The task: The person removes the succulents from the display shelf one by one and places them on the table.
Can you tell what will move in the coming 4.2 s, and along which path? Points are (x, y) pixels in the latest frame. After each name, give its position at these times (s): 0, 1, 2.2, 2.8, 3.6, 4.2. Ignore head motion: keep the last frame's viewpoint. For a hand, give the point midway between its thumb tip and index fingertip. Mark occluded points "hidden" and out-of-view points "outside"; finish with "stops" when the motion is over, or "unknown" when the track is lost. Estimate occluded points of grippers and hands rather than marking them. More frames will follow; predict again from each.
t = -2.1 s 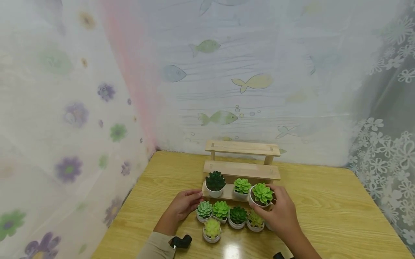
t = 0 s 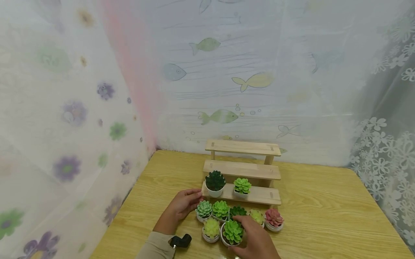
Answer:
light green succulent in small white pot: (242, 189) (242, 189) (242, 189) (242, 188) (244, 189) (248, 198)
right hand: (229, 232) (236, 228) (246, 187) (241, 187) (242, 190) (244, 199)

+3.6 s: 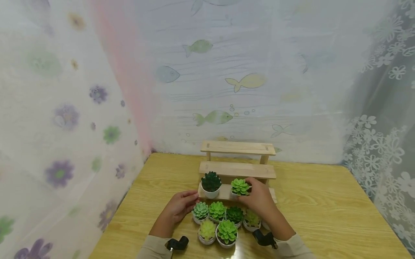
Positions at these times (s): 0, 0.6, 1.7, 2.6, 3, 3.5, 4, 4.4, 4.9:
light green succulent in small white pot: (240, 189) (243, 197) (248, 227) (248, 236) stops
right hand: (238, 190) (240, 198) (248, 228) (249, 238) (249, 241) (248, 241) (248, 241) (249, 238) (247, 220)

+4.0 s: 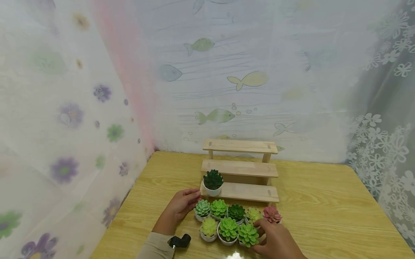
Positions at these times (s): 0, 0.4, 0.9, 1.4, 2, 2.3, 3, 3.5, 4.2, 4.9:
dark green succulent in large white pot: (213, 183) (213, 183) (213, 183) (213, 183) (213, 183) (213, 183) (214, 184) (224, 181) (252, 196) (272, 222)
right hand: (250, 239) (251, 236) (249, 218) (240, 196) (217, 184) (212, 182) (212, 184) (223, 180) (248, 195) (267, 219)

